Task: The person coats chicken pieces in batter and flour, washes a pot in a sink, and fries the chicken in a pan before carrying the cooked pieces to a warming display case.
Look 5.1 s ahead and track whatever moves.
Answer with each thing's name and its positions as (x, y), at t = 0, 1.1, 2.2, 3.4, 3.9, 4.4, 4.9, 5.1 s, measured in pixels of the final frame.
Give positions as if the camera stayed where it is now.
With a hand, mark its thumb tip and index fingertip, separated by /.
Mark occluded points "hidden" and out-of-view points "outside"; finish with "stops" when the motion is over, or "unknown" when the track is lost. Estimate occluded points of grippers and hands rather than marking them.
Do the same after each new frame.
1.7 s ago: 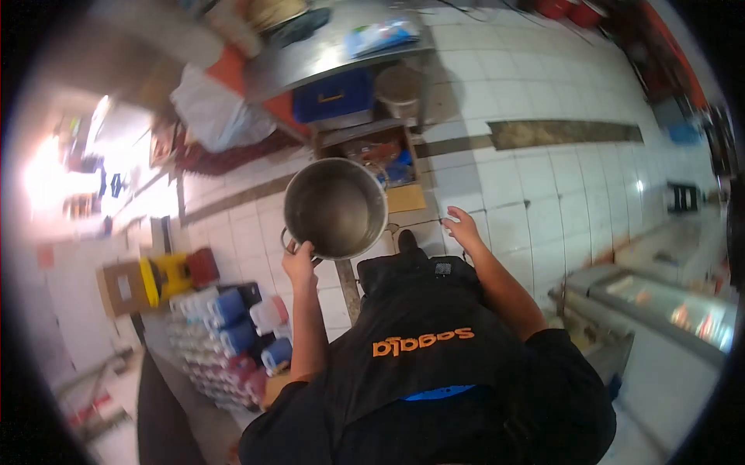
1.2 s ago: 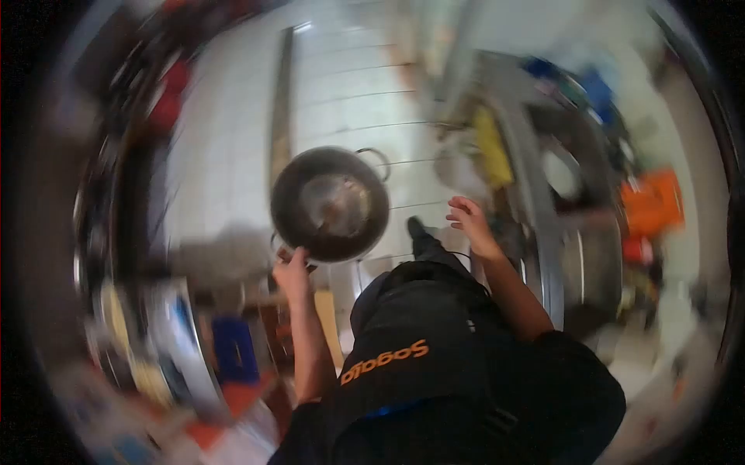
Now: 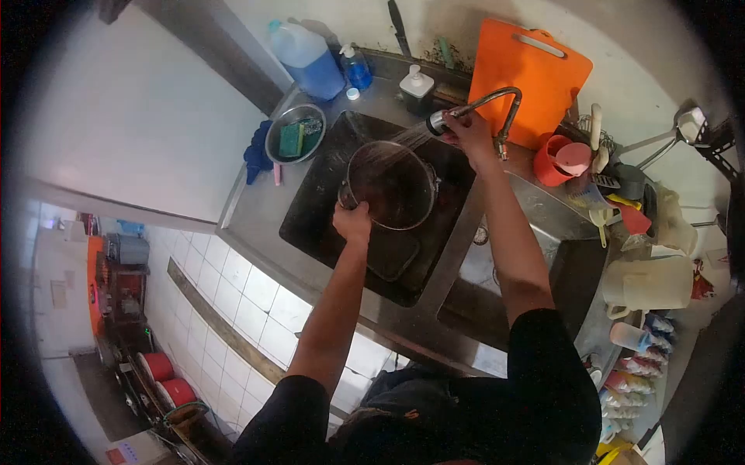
metal pot with loop handles: (390, 186) (409, 168) (372, 184) (444, 236) (550, 280) (538, 266) stops
left hand: (361, 202)/(347, 200) (372, 189)/(354, 178) (342, 207)/(323, 205) (364, 266)/(348, 245) (510, 276)/(504, 260) (509, 273)/(503, 264) (434, 297)/(425, 272) (287, 360)/(263, 346)
right hand: (445, 113)/(450, 118) (450, 133)/(454, 132) (455, 123)/(464, 126) (514, 279)/(508, 271) (572, 351)/(575, 346) (552, 409)/(557, 403) (549, 371)/(556, 354) (483, 334)/(488, 305)

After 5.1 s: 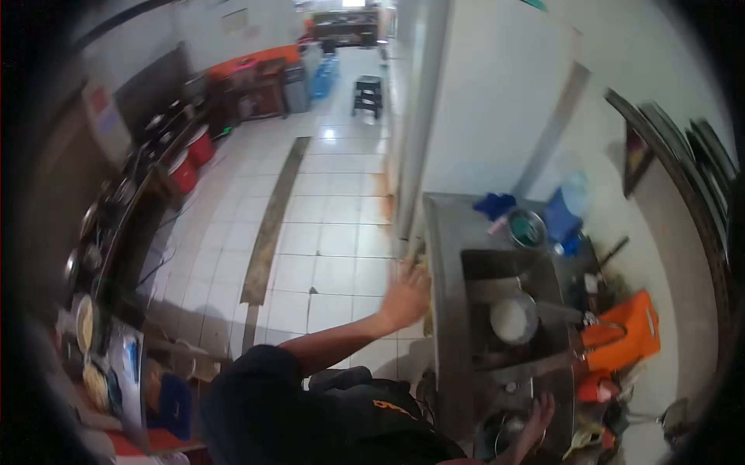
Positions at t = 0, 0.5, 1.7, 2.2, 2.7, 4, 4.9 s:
large long-handled mesh strainer: hidden hidden (124, 186) (124, 186) (124, 186) (122, 162) (136, 166)
left hand: (424, 306)/(426, 281) (262, 420)/(261, 425) (217, 312)/(222, 319) (158, 258)/(159, 262) (161, 256)/(163, 260) (132, 237)/(135, 239) (114, 184)/(116, 183)
right hand: (537, 404)/(548, 395) (383, 349)/(382, 346) (243, 177)/(247, 179) (223, 202)/(225, 204) (190, 174)/(191, 176) (143, 129)/(143, 132) (150, 141)/(153, 140)

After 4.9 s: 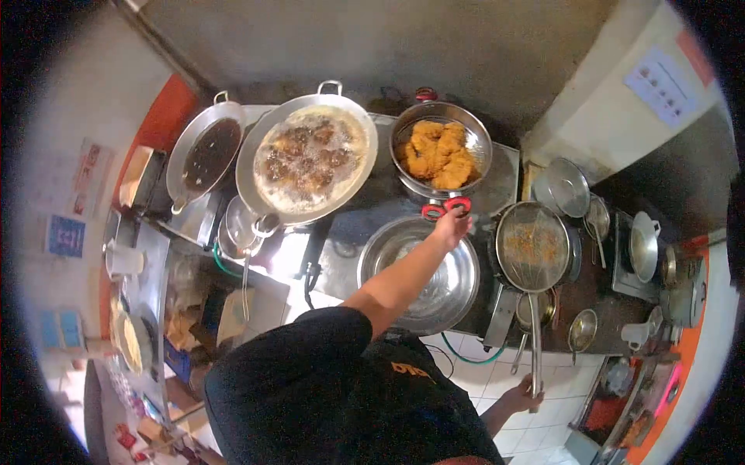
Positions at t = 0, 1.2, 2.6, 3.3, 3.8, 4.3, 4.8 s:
red-handled steamer basket of fried chicken: (440, 149) (438, 152) (438, 152) (438, 152) (438, 152) (443, 150) (457, 191)
left hand: (460, 207)/(464, 210) (293, 291)/(299, 293) (288, 274)/(294, 278) (287, 292)/(289, 299) (435, 269)/(437, 264) (466, 205)/(467, 202) (423, 275)/(423, 268)
right hand: (537, 386)/(542, 383) (457, 399)/(456, 390) (361, 431)/(362, 429) (380, 422)/(379, 420) (501, 170)/(503, 166) (485, 135)/(486, 133) (518, 212)/(522, 215)

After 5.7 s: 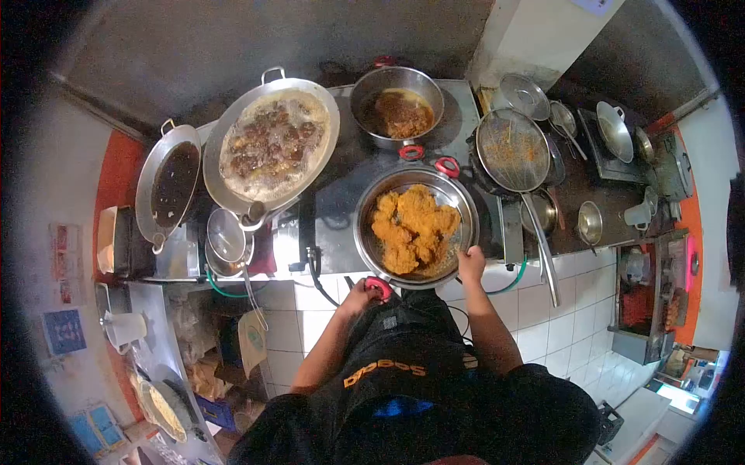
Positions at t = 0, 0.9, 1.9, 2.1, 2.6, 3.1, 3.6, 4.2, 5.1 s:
red-handled steamer basket of fried chicken: (416, 227) (401, 237) (393, 259) (398, 305) (491, 407) (553, 442) (578, 454) (586, 453) (635, 437)
large stainless steel bowl: (416, 235) (406, 244) (400, 253) (403, 297) (487, 396) (551, 422) (571, 446) (578, 445) (628, 438)
left hand: (381, 291)/(380, 283) (346, 282)/(351, 275) (326, 305)/(333, 311) (325, 363)/(332, 363) (419, 447)/(422, 448) (503, 455)/(509, 450) (553, 461)/(559, 451) (602, 424)/(597, 425) (657, 410)/(652, 414)
right hand: (461, 247)/(471, 254) (457, 205)/(461, 199) (478, 199)/(464, 198) (492, 231)/(470, 226) (584, 370)/(572, 365) (612, 425)/(606, 421) (604, 453)/(599, 448) outside outside/(617, 463)

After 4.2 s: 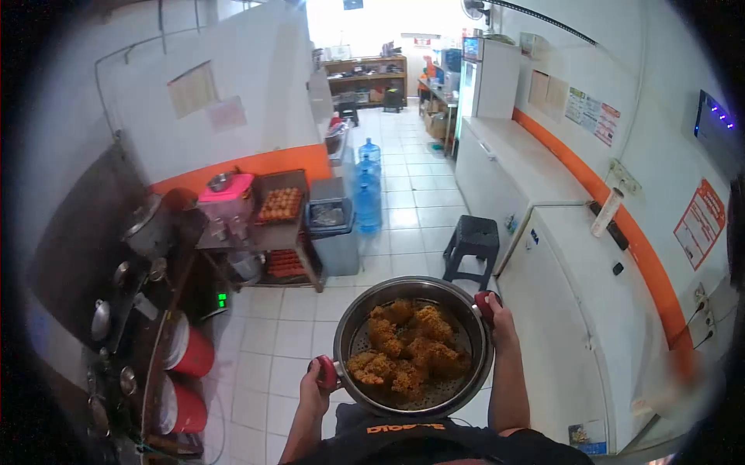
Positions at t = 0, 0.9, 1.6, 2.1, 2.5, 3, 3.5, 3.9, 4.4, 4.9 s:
red-handled steamer basket of fried chicken: (411, 345) (462, 170) (427, 115) (415, 99) (394, 94) (375, 89) (346, 88) (327, 87) (304, 88) (283, 93)
large stainless steel bowl: (412, 352) (465, 177) (429, 119) (417, 103) (396, 97) (377, 92) (348, 91) (329, 89) (305, 90) (285, 95)
left hand: (315, 359)/(333, 357) (414, 155)/(421, 163) (395, 114)/(400, 118) (388, 101)/(392, 104) (373, 97)/(376, 99) (356, 92)/(359, 94) (332, 93)/(334, 94) (314, 91)/(316, 92) (293, 93)/(295, 94) (275, 100)/(276, 101)
right hand: (496, 292)/(485, 299) (522, 172)/(516, 175) (463, 111)/(459, 115) (442, 95)/(439, 96) (415, 88)/(412, 92) (392, 84)/(390, 87) (357, 83)/(356, 86) (338, 82)/(337, 85) (311, 82)/(310, 86) (291, 88)/(291, 91)

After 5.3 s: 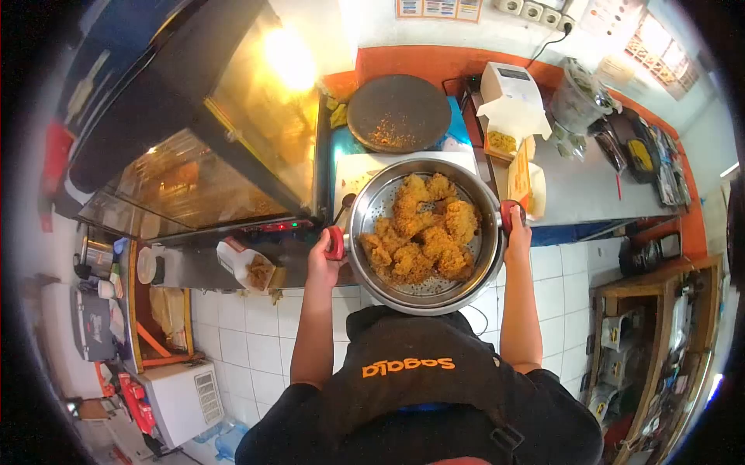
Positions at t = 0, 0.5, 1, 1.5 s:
red-handled steamer basket of fried chicken: (424, 234) (437, 212) (422, 218) (422, 218)
large stainless steel bowl: (424, 242) (437, 221) (425, 225) (425, 225)
left hand: (324, 229)/(340, 228) (330, 227)/(341, 221) (367, 294)/(377, 290) (398, 389)/(392, 372)
right hand: (517, 206)/(510, 207) (508, 198)/(501, 197) (515, 239)/(501, 241) (427, 339)/(425, 338)

